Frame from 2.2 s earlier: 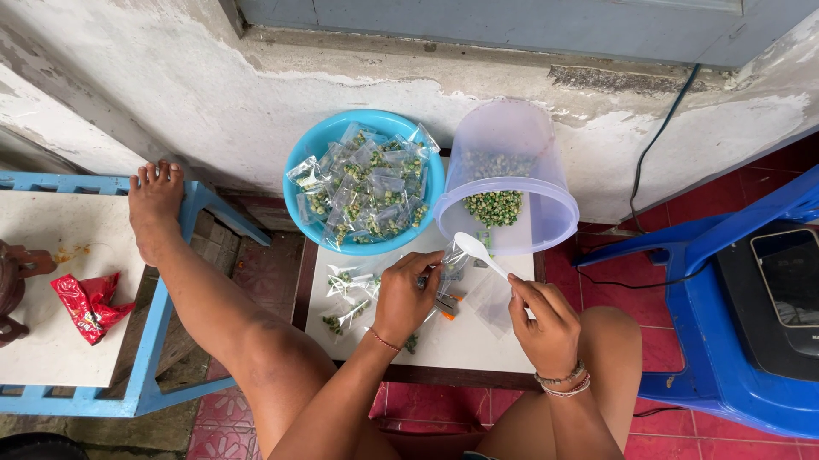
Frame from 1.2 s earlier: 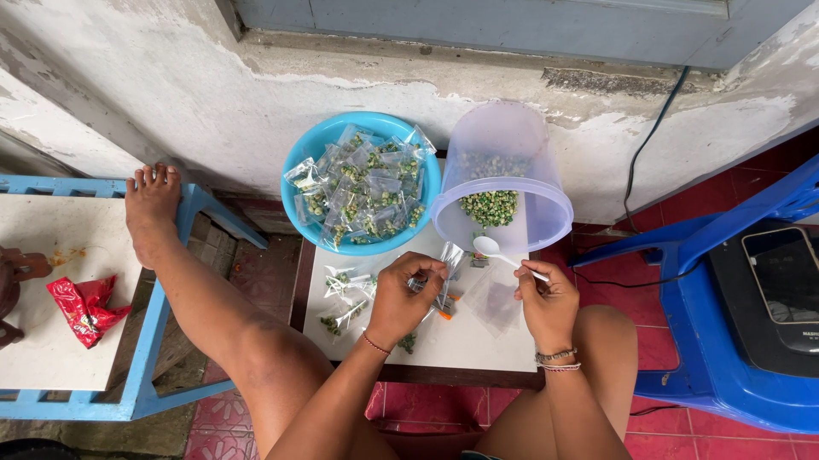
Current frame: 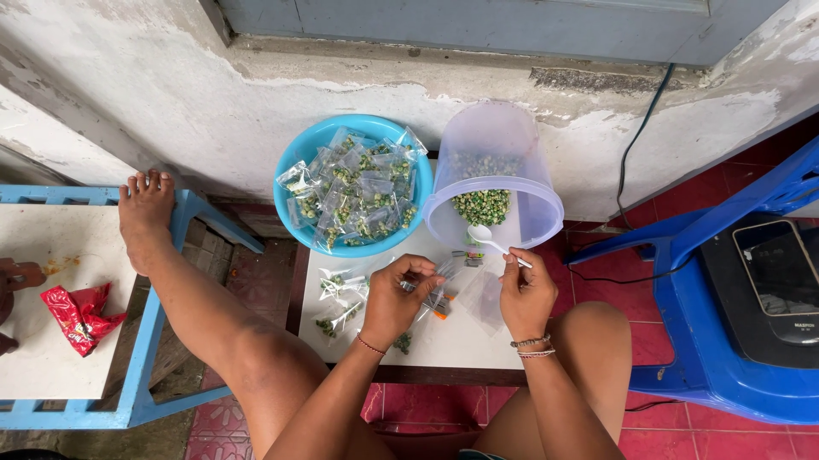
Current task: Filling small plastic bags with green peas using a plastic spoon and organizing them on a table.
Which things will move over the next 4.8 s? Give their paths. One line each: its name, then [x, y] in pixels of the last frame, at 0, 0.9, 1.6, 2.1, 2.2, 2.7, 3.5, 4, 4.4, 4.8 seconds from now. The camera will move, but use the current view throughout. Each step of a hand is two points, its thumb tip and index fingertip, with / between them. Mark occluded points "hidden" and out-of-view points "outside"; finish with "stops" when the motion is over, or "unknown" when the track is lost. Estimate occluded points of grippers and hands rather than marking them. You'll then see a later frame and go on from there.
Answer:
white plastic spoon: [495, 245] [496, 249] [493, 244] [499, 253] [502, 258] [497, 266] [490, 270] [504, 254] [495, 241] [497, 239]
right hand: [513, 259]/[511, 253] [525, 260]/[519, 256] [518, 260]/[513, 255] [532, 266]/[526, 263] [538, 271]/[531, 269] [534, 281]/[526, 281] [524, 287]/[513, 285] [528, 268]/[526, 264] [513, 256]/[511, 252] [515, 256]/[510, 250]

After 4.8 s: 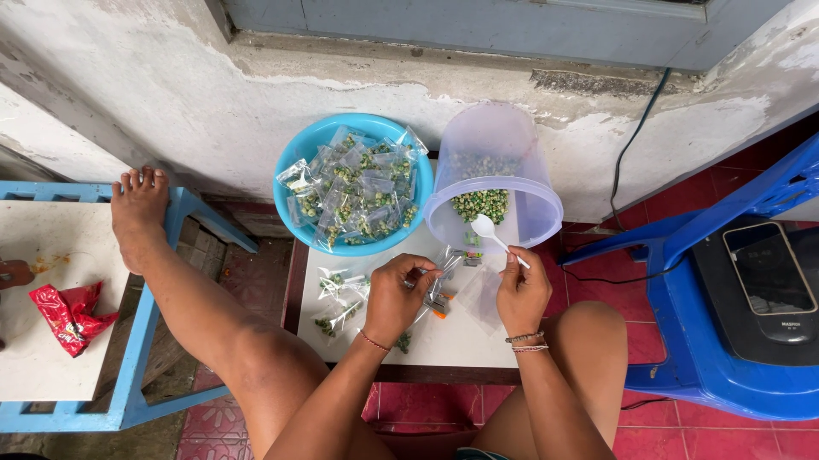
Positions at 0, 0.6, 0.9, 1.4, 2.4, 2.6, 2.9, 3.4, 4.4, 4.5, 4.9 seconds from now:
white plastic spoon: [496, 239] [495, 241] [496, 239] [497, 262] [488, 264] [506, 256] [497, 251] [490, 244] stops
right hand: [515, 256]/[509, 250] [518, 256]/[512, 250] [523, 257]/[517, 251] [532, 280]/[526, 274] [520, 289]/[515, 283] [535, 277]/[529, 270] [517, 264]/[516, 260] [509, 255]/[506, 252] [518, 257]/[513, 252] stops

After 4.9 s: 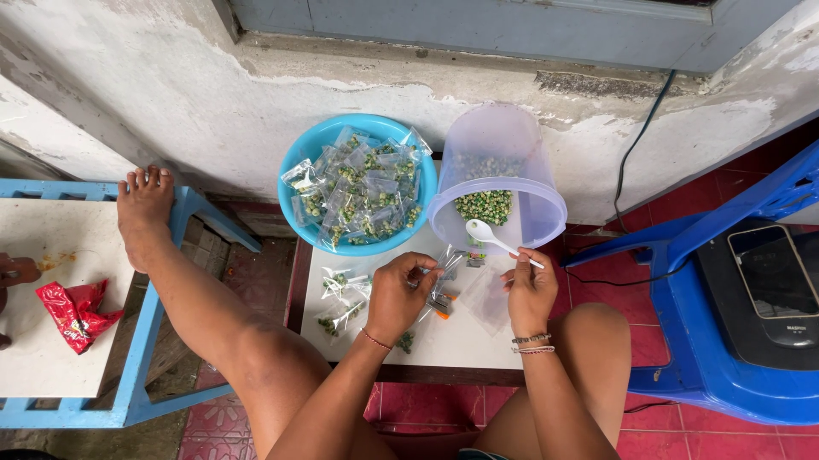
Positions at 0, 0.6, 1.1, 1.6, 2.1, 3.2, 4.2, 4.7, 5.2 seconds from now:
white plastic spoon: [499, 243] [504, 261] [495, 265] [496, 266] [492, 245] [497, 251] [501, 250] [484, 238] [484, 237]
right hand: [526, 257]/[520, 252] [538, 272]/[532, 269] [529, 275]/[523, 275] [533, 276]/[525, 276] [510, 256]/[509, 252] [531, 267]/[525, 262] [531, 270]/[524, 264] [502, 251]/[500, 248] [501, 252]/[499, 248]

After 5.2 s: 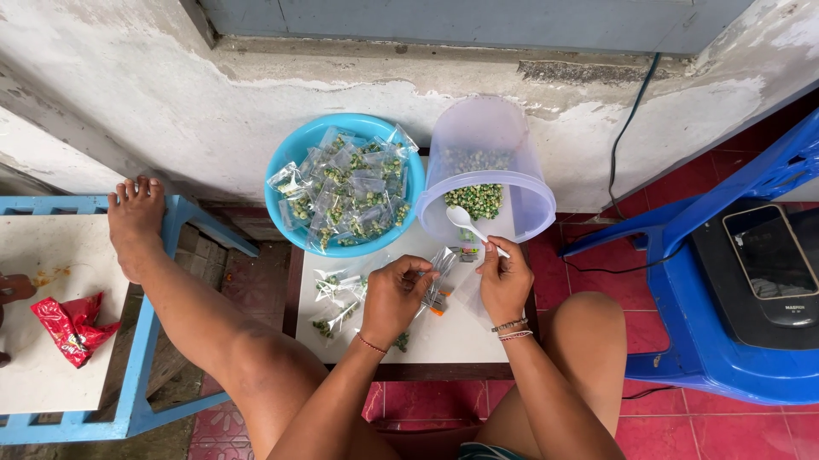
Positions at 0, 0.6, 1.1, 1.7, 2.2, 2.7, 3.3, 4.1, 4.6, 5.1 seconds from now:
white plastic spoon: [475, 231] [481, 234] [491, 256] [480, 261] [494, 250] [495, 245] [495, 244] [496, 244] [506, 239] [503, 236]
small clear plastic bag: [439, 267] [437, 264] [437, 265] [435, 264] [437, 264] [383, 277] [375, 276] [360, 282] stops
left hand: [436, 275]/[429, 269] [434, 273]/[427, 266] [433, 270]/[430, 265] [431, 270]/[428, 265] [434, 269]/[428, 264] [381, 282]/[368, 278] [369, 284]/[369, 281] [339, 285]/[340, 276] [313, 280]/[313, 257] [474, 319]/[479, 305]
right hand: [493, 246]/[490, 241] [508, 250]/[502, 246] [525, 271]/[519, 270] [513, 275]/[506, 275] [527, 267]/[519, 265] [528, 258]/[521, 254] [527, 257]/[520, 253] [529, 255]/[522, 252] [538, 249]/[531, 246] [535, 249]/[530, 245]

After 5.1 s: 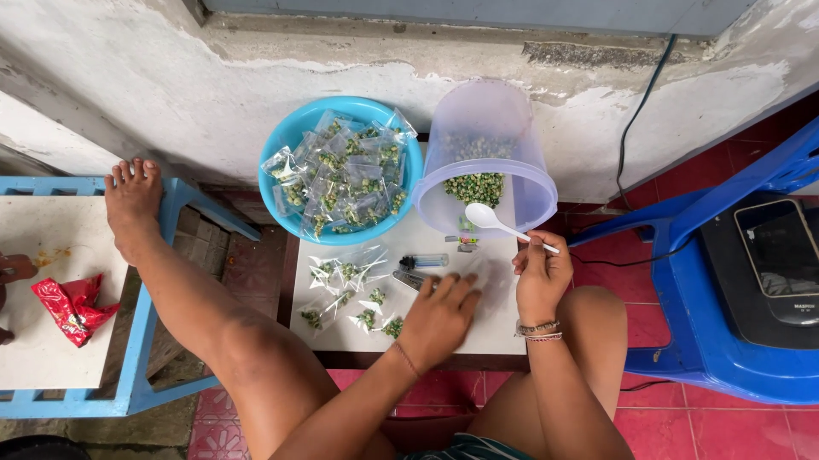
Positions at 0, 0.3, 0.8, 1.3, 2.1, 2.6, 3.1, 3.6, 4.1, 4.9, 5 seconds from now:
white plastic spoon: [504, 227] [502, 230] [508, 224] [494, 237] [489, 233] [485, 233] [483, 227] [485, 231] [488, 230] [481, 228] [481, 227]
small clear plastic bag: hidden [482, 278] [462, 273] [433, 277] [420, 278] [431, 289] [435, 289] [439, 281] stops
left hand: [470, 312]/[476, 298] [459, 292]/[460, 285] [450, 269]/[457, 259] [418, 268]/[427, 258] [421, 287]/[411, 266] [429, 289]/[418, 282] [435, 292]/[411, 286] [431, 285]/[430, 280] [434, 290]/[420, 281] [434, 288]/[427, 277] [433, 286]/[425, 274]
right hand: [537, 242]/[531, 238] [536, 241]/[529, 237] [536, 238]/[531, 235] [516, 246]/[513, 245] [511, 245]/[508, 242] [509, 244]/[504, 242] [503, 241]/[499, 239] [508, 243]/[503, 240] [514, 242]/[506, 239] [506, 243]/[499, 240] [507, 243]/[499, 239]

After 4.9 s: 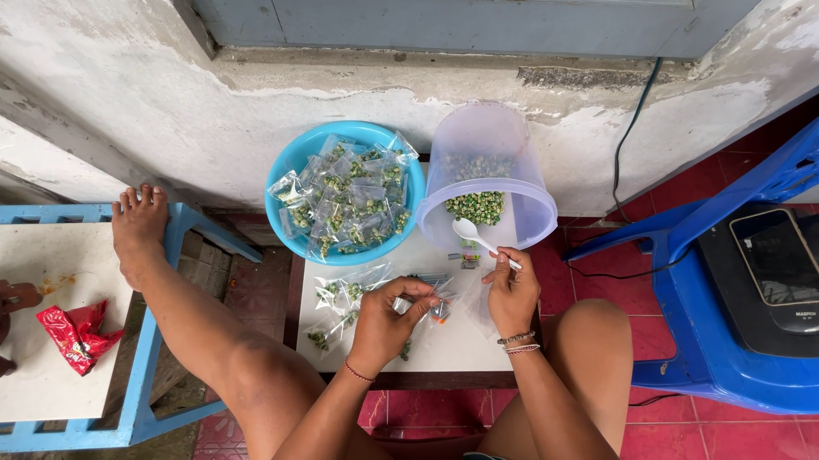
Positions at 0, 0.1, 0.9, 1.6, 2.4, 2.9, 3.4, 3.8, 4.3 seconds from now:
white plastic spoon: [482, 241] [482, 241] [504, 267] [492, 276] [484, 246] [495, 245] [503, 245] [511, 243] [504, 241]
right hand: [507, 256]/[500, 253] [508, 256]/[500, 252] [544, 278]/[535, 277] [536, 289]/[522, 290] [510, 256]/[504, 254] [522, 253]/[516, 252] [526, 254]/[523, 254] stops

